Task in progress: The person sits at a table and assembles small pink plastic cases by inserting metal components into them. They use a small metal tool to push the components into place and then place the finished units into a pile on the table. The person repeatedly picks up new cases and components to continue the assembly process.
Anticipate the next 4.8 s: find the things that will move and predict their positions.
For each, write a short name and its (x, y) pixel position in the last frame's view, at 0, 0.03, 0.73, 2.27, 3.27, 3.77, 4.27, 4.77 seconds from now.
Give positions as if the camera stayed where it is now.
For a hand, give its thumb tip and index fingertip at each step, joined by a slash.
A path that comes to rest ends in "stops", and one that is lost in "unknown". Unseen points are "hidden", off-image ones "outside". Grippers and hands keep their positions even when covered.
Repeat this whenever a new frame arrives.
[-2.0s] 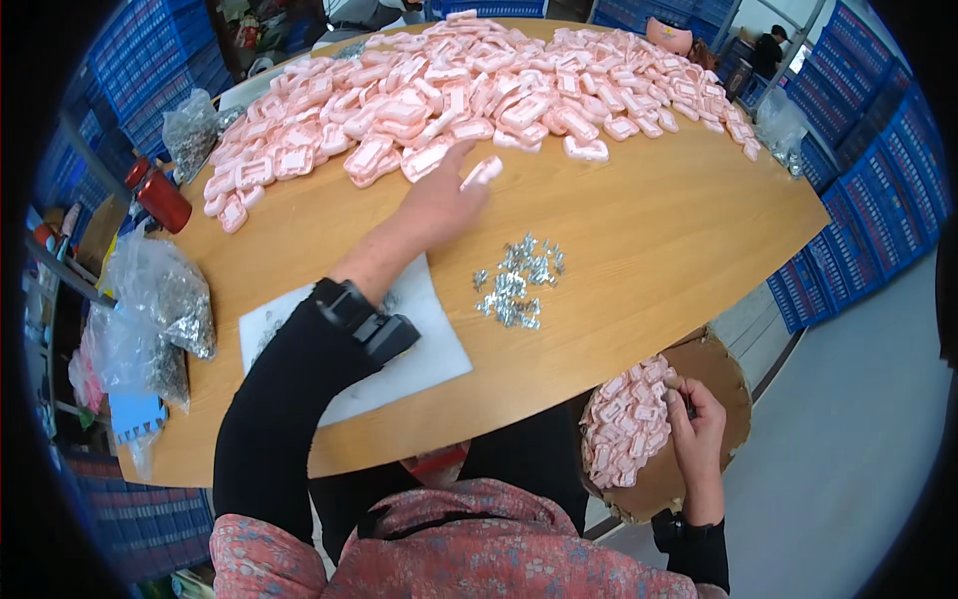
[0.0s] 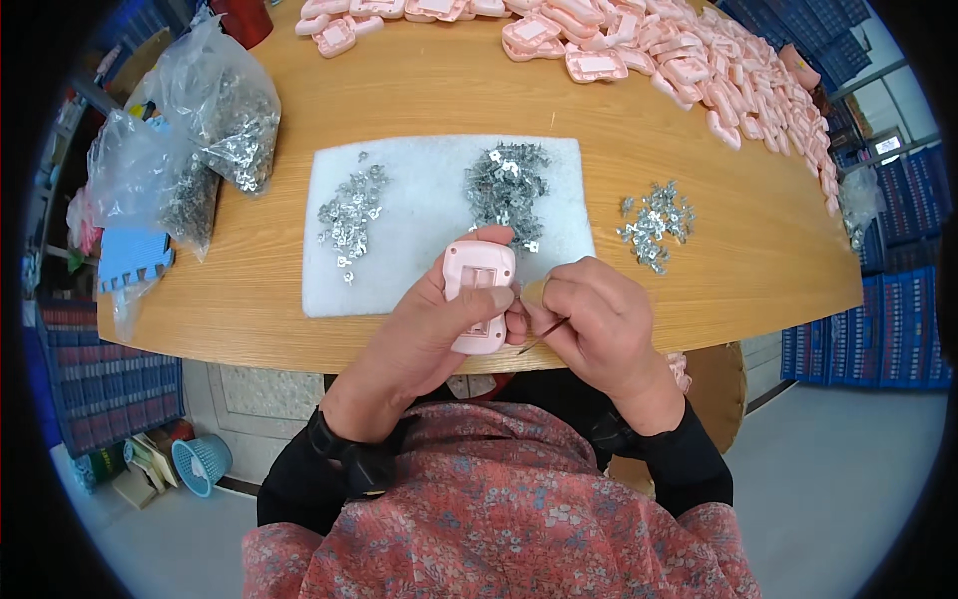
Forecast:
pink plastic case: (477, 295) (478, 296) (486, 284) (524, 228) (524, 292) (535, 305) (541, 309) (549, 312)
thin metal tool: (542, 335) (542, 336) (572, 285) hidden hidden hidden (592, 244) (599, 260)
small metal battery contact: hidden hidden (528, 304) (579, 242) (540, 262) hidden hidden hidden
left hand: (502, 290)/(509, 235) (503, 291)/(510, 235) (515, 304)/(514, 239) (569, 238)/(558, 189) (502, 222)/(562, 253) (525, 236)/(556, 241) (533, 265)/(551, 244) (538, 283)/(560, 255)
right hand: (530, 314)/(543, 297) (531, 317)/(542, 299) (538, 308)/(551, 314) (598, 253)/(610, 246) (558, 267)/(560, 249) (553, 275)/(549, 260) (568, 278)/(560, 270) (572, 290)/(573, 275)

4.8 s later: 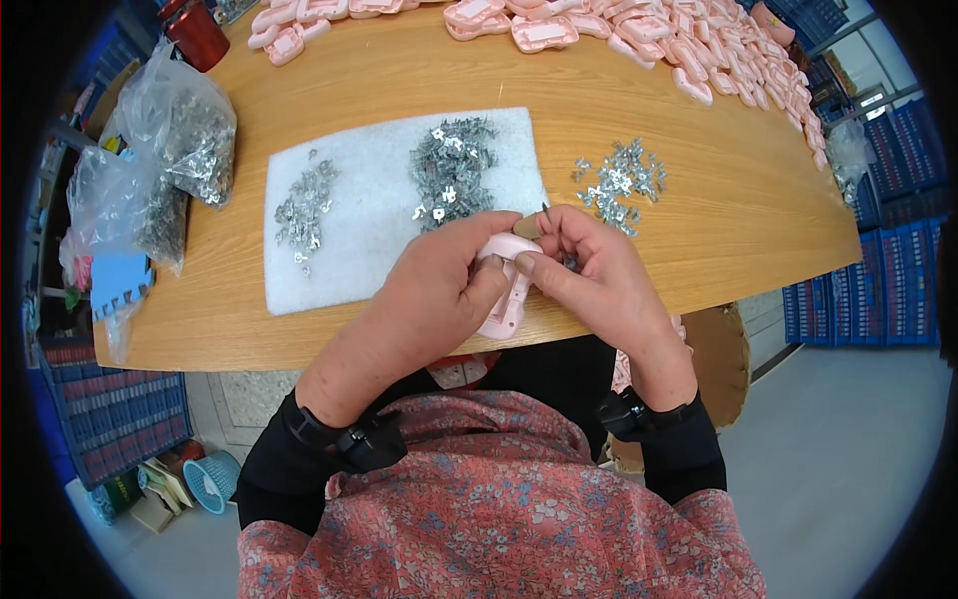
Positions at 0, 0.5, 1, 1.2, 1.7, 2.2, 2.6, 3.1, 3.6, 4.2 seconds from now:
pink plastic case: (506, 286) (443, 257) (496, 255) (519, 277) (429, 314) (432, 299) (446, 297) (452, 302) (462, 306) (472, 312)
thin metal tool: (552, 225) (531, 271) (552, 306) (600, 306) (556, 222) (543, 212) (493, 260) (475, 270) (509, 266) (521, 245)
small metal battery contact: hidden hidden hidden hidden hidden (524, 234) (460, 266) (458, 271) hidden hidden
left hand: (489, 256)/(513, 226) (454, 214)/(491, 215) (469, 239)/(490, 203) (446, 247)/(477, 216) (428, 277)/(476, 273) (400, 234)/(475, 243) (416, 238)/(483, 239) (423, 241)/(491, 253) (435, 244)/(489, 252) (460, 288)/(479, 247)
right hand: (526, 259)/(527, 245) (505, 271)/(495, 236) (497, 316)/(518, 258) (551, 315)/(552, 281) (531, 235)/(541, 230) (535, 239)/(545, 235) (475, 276)/(487, 264) (473, 275)/(481, 263) (476, 272)/(477, 258) (486, 276)/(490, 270)

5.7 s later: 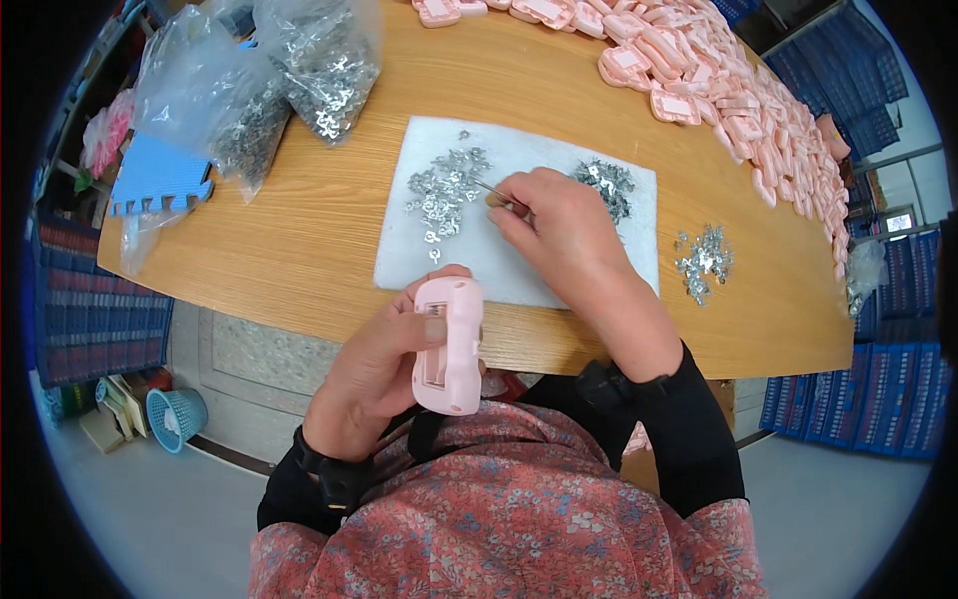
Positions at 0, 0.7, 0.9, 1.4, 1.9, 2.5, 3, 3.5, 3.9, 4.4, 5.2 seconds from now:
pink plastic case: (448, 344) (441, 276) (458, 271) (478, 262) (482, 295) (500, 309) (504, 306) (521, 319) (532, 320) (499, 323) (522, 309)
thin metal tool: (501, 196) (565, 238) (557, 256) (563, 235) (578, 250) (538, 271) (553, 269) (582, 257) (578, 260) (587, 288) (646, 280)
small metal battery contact: hidden hidden (514, 266) (528, 275) (537, 261) (511, 273) (517, 274) hidden hidden hidden hidden
left hand: (446, 316)/(469, 268) (469, 255)/(475, 222) (495, 261)/(493, 219) (525, 286)/(518, 232) (435, 220)/(526, 236) (464, 234)/(543, 266) (470, 232)/(544, 260) (511, 274)/(531, 252) (526, 287)/(538, 257) (511, 276)/(551, 298) (533, 267)/(589, 283)
right hand: (501, 216)/(512, 204) (518, 240)/(531, 232) (527, 267)/(540, 254) (539, 272)/(544, 276) (551, 266)/(556, 262) (535, 285)/(547, 273) (544, 281)/(551, 263) (547, 279)/(544, 277) (553, 280)/(552, 262) (546, 295)/(545, 281) (611, 297)/(607, 284)

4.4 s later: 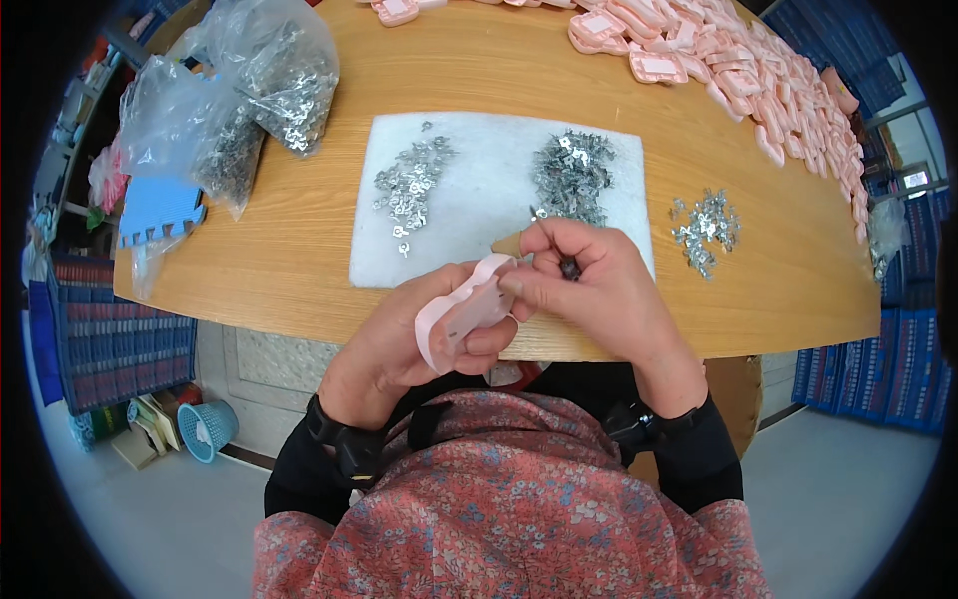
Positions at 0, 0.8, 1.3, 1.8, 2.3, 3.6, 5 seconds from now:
pink plastic case: (467, 311) (488, 295) (679, 374) hidden hidden hidden hidden
thin metal tool: (560, 267) (626, 252) (745, 335) hidden hidden hidden hidden
heap of pink plastic cases: (692, 36) (692, 36) (692, 36) (692, 36) (706, 27) (586, 32) (610, 38)
left hand: (475, 262)/(521, 281) (497, 250)/(561, 261) (695, 357)/(714, 306) (671, 121)/(663, 82) (668, 93)/(663, 36) (484, 86)/(507, 26) (647, 119)/(657, 103)
right hand: (513, 278)/(515, 264) (585, 274)/(582, 261) (713, 347)/(704, 325) (751, 381)/(753, 380) (768, 162)/(792, 148) (662, 5)/outside (755, 157)/(761, 145)

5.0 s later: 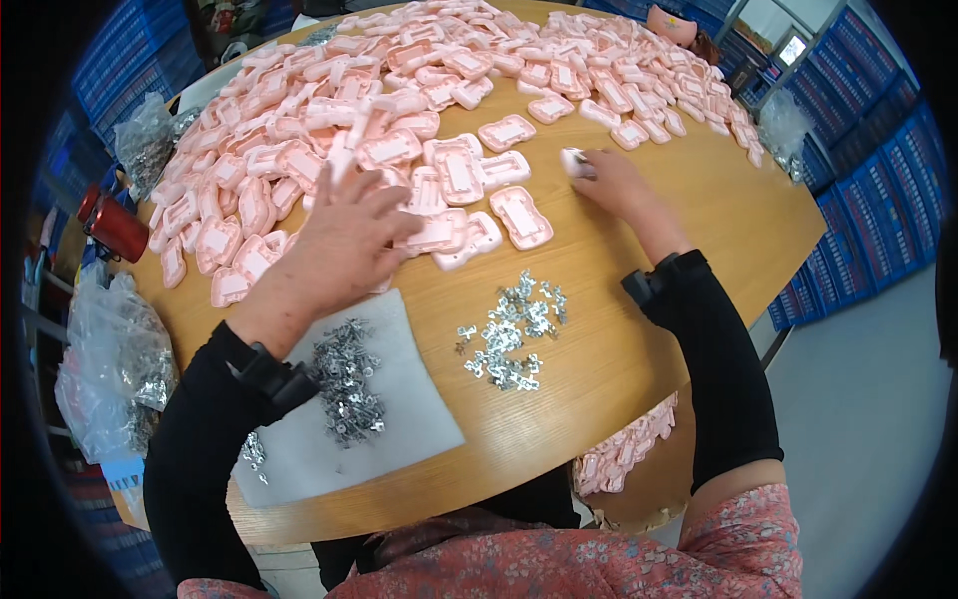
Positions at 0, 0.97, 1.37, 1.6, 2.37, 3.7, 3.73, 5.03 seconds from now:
pink plastic case: hidden (514, 195) (500, 107) (465, 85) (298, 225) (361, 501) (361, 502) (336, 467)
pink plastic case: (576, 163) (540, 173) stops
thin metal tool: hidden hidden hidden hidden hidden (489, 308) (486, 307) (440, 420)
cardboard box of pink cases: (644, 457) (654, 435) (651, 441) (650, 436) (654, 467) (592, 513) stops
heap of pink plastic cases: (374, 150) (360, 173) stops
left hand: (400, 254)/(407, 226) (498, 197)/(521, 176) (480, 129)/(477, 105) (459, 103)/(445, 77) (298, 204)/(322, 199) (327, 460)/(394, 456) (332, 466)/(393, 457) (341, 456)/(344, 410)
right hand: (576, 180)/(582, 158) (571, 511)/(580, 505) (576, 509)/(581, 508) (602, 496)/(601, 496) (686, 396)/(689, 385) (487, 322)/(490, 308) (482, 320)/(486, 307) (421, 439)/(427, 426)

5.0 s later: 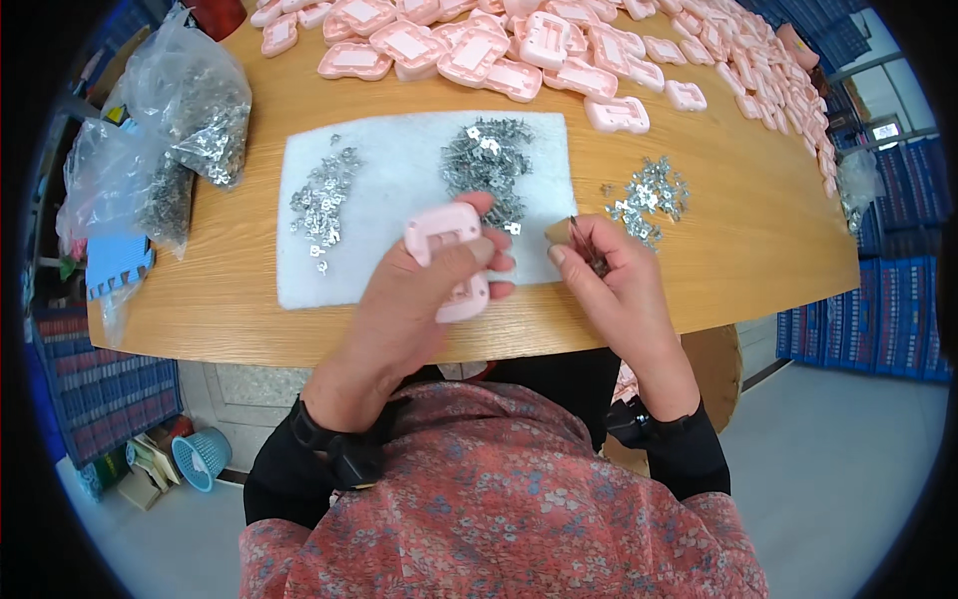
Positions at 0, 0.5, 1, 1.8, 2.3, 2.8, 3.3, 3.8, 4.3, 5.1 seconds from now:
pink plastic case: (451, 261) (345, 234) (363, 260) (456, 275) (460, 311) (473, 319) (479, 319) (503, 332) (455, 301) (559, 336)
thin metal tool: (584, 243) (541, 256) (523, 232) (573, 257) (494, 281) (483, 290) (539, 265) (562, 272) (565, 313) (633, 344)
small metal battery contact: hidden hidden (502, 232) (516, 260) (468, 283) (476, 288) (487, 288) hidden hidden hidden
left hand: (481, 238)/(483, 201) (382, 209)/(372, 160) (402, 244)/(397, 193) (485, 260)/(501, 226) (427, 236)/(497, 256) (451, 245)/(509, 266) (461, 246)/(513, 268) (483, 303)/(513, 264) (470, 266)/(511, 255) (506, 321)/(531, 279)
right hand: (556, 258)/(563, 247) (520, 260)/(528, 244) (513, 244)/(521, 232) (529, 278)/(533, 271) (498, 289)/(508, 281) (508, 300)/(518, 292) (519, 294)/(535, 280) (523, 299)/(527, 292) (528, 306)/(520, 283) (584, 361)/(591, 333)

